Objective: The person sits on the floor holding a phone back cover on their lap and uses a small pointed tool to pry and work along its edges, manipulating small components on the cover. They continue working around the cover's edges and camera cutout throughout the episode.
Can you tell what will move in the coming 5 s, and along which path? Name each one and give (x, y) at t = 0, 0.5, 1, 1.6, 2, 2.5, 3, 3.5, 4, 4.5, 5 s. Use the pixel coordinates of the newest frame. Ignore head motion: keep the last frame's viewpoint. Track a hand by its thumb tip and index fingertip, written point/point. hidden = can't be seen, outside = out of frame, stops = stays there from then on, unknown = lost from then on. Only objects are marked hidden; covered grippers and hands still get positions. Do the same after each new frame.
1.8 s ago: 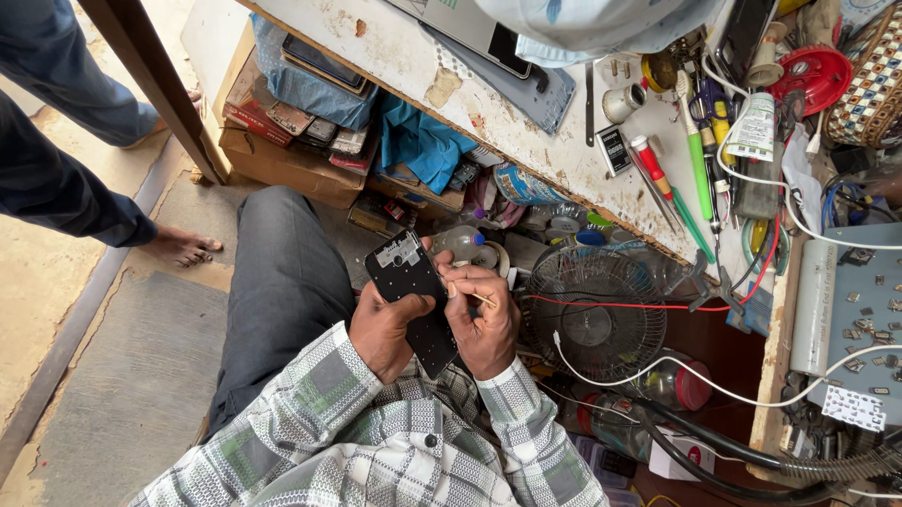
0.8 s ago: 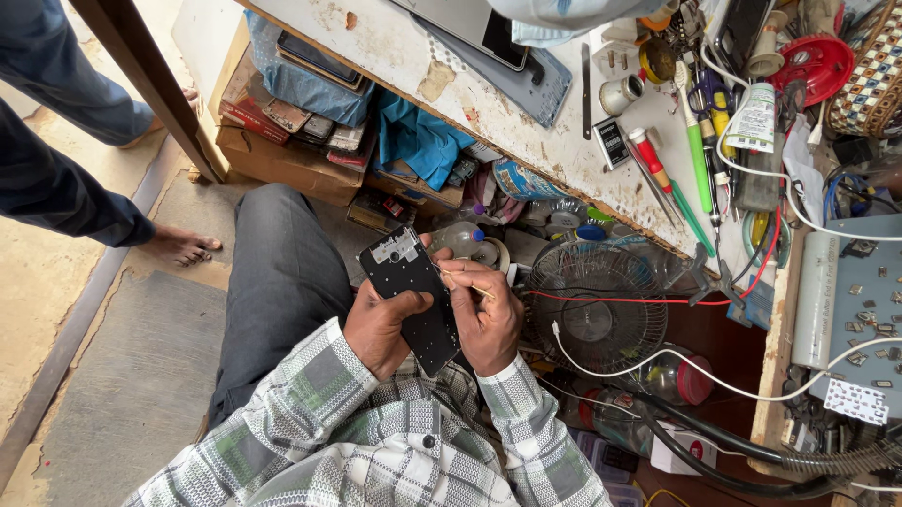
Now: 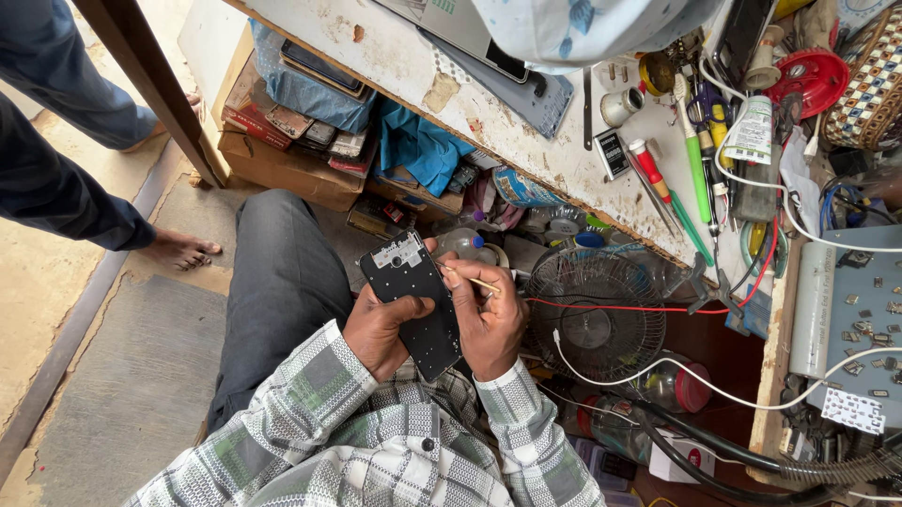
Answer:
black phone back cover: (416, 306) (417, 303) (418, 303) (416, 305) (416, 304) (410, 300) (400, 289) (409, 299) (410, 300) (416, 309) (420, 318)
thin pointed wooden stick: (475, 280) (474, 283) (474, 281) (473, 284) (476, 288) (479, 302) (487, 312) (469, 281) (466, 273) (460, 248) (501, 246)
left hand: (428, 308)/(433, 245) (429, 307)/(432, 247) (430, 309)/(435, 244) (429, 310)/(429, 246) (428, 313)/(427, 246) (423, 308)/(417, 240) (415, 295)/(404, 226) (423, 307)/(419, 241) (424, 308)/(424, 245) (433, 312)/(438, 282) (426, 317)/(439, 259)
right hand: (455, 277)/(461, 265) (454, 278)/(460, 265) (453, 279)/(464, 266) (450, 281)/(461, 268) (455, 287)/(463, 275) (459, 301)/(466, 288) (465, 311)/(474, 300) (451, 279)/(455, 270) (449, 272)/(454, 260) (439, 248)/(446, 238) (485, 243)/(490, 235)

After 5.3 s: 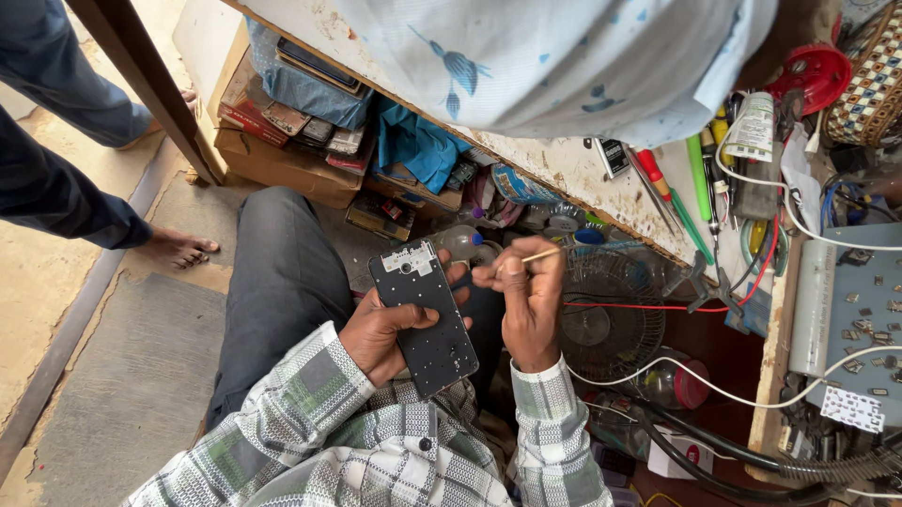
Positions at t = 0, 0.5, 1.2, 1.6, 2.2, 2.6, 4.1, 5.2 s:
black phone back cover: (423, 318) (418, 314) (413, 312) (392, 297) (398, 298) (405, 316) (420, 334) (419, 349)
left hand: (433, 318)/(446, 255) (432, 314)/(439, 284) (421, 315)/(430, 285) (399, 290)/(400, 237) (407, 303)/(412, 239) (409, 312)/(424, 253) (428, 336)/(455, 294) (418, 345)/(461, 302)
right hand: (515, 261)/(515, 248) (446, 293)/(454, 269) (437, 289)/(453, 270) (474, 315)/(482, 288) (437, 299)/(450, 286) (504, 243)/(501, 246) (448, 280)/(454, 249) (494, 245)/(488, 243)

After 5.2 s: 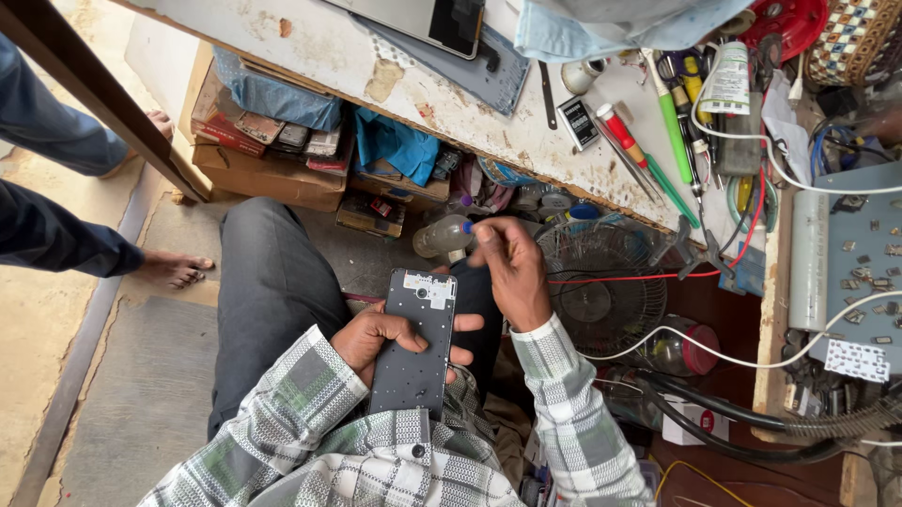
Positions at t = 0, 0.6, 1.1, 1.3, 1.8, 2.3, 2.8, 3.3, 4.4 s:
left hand: (412, 342)/(453, 294) (419, 340)/(438, 261) (426, 344)/(442, 259) (426, 345)/(443, 260) (430, 345)/(444, 258) (432, 346)/(444, 260) (431, 343)/(442, 259) (425, 340)/(439, 260) (424, 338)/(448, 298)
right hand: (480, 232)/(475, 231) (477, 272)/(476, 262) (465, 276)/(473, 264) (463, 278)/(470, 267) (467, 282)/(474, 273) (467, 281)/(473, 274) (462, 280)/(468, 271) (465, 273)/(473, 267) (463, 270)/(466, 262)

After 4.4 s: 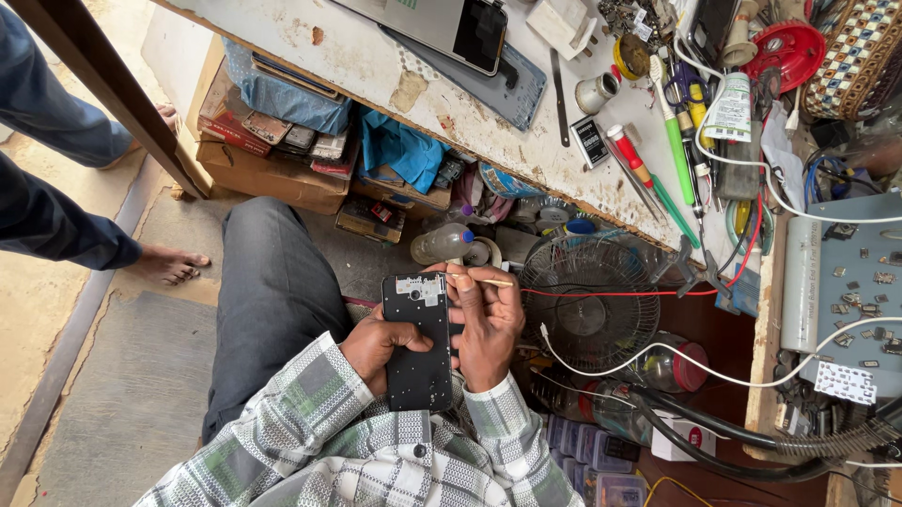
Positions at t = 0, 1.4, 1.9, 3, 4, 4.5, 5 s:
thin pointed wooden stick: (485, 282) (484, 290) (481, 276) (482, 280) (465, 296) (481, 296) (497, 296)
left hand: (424, 344)/(449, 305) (423, 351)/(447, 299) (422, 343)/(444, 300) (424, 342)/(449, 307) (428, 350)/(455, 305) (420, 355)/(454, 277) (427, 353)/(454, 285)
right hand: (466, 278)/(469, 271) (465, 289)/(470, 282) (462, 276)/(461, 272) (462, 278)/(464, 273) (452, 285)/(454, 271) (504, 264)/(516, 240) (485, 299)/(490, 288)

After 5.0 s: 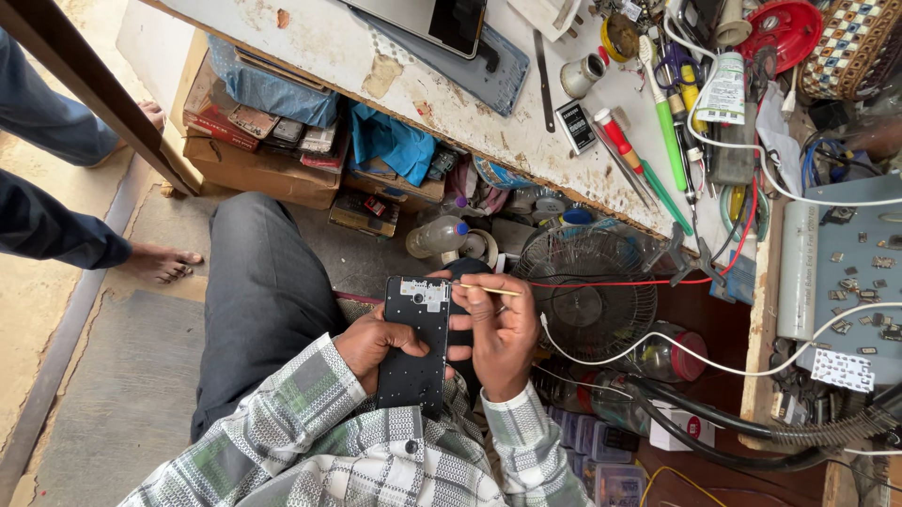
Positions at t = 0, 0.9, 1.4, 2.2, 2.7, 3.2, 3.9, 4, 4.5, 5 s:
left hand: (418, 349)/(445, 279) (422, 350)/(448, 281) (420, 349)/(449, 292) (419, 348)/(444, 278) (418, 348)/(446, 273) (416, 346)/(442, 275) (415, 347)/(445, 271) (416, 345)/(440, 280) (416, 344)/(449, 317) (416, 344)/(449, 302)

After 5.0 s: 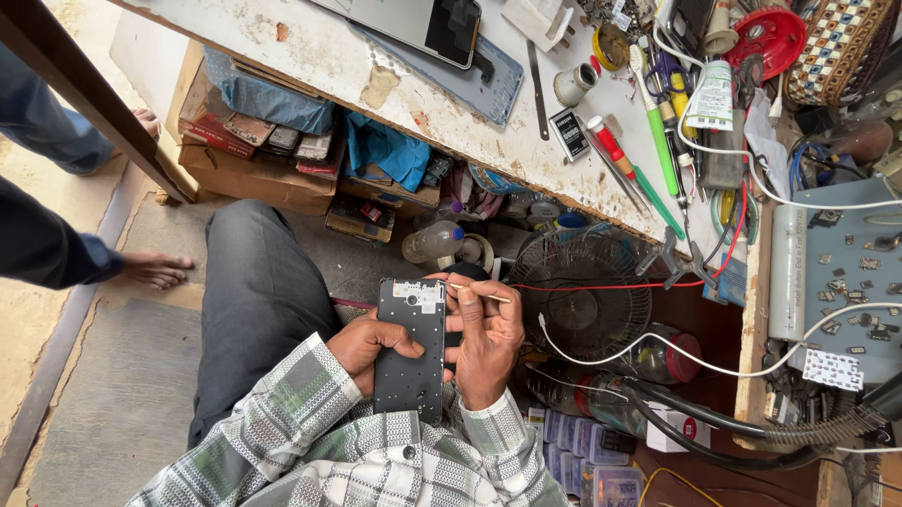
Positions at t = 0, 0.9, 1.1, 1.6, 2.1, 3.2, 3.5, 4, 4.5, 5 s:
thin pointed wooden stick: (481, 293) (475, 290) (475, 290) (468, 291) (469, 296) (467, 298) (465, 299) (458, 296) (456, 291) (460, 298)
left hand: (414, 349)/(447, 307) (412, 340)/(450, 305) (412, 340)/(449, 302) (414, 341)/(448, 309) (415, 339)/(449, 320) (415, 342)/(441, 324) (414, 342)/(442, 321) (413, 340)/(439, 317) (410, 341)/(436, 317) (412, 343)/(437, 293)
right hand: (467, 291)/(472, 286) (459, 290)/(462, 284) (462, 290)/(464, 284) (458, 295)/(461, 289) (455, 294)/(459, 288) (454, 298)/(458, 293) (457, 300)/(460, 292) (449, 297)/(452, 291) (447, 293)/(451, 288) (457, 304)/(462, 295)

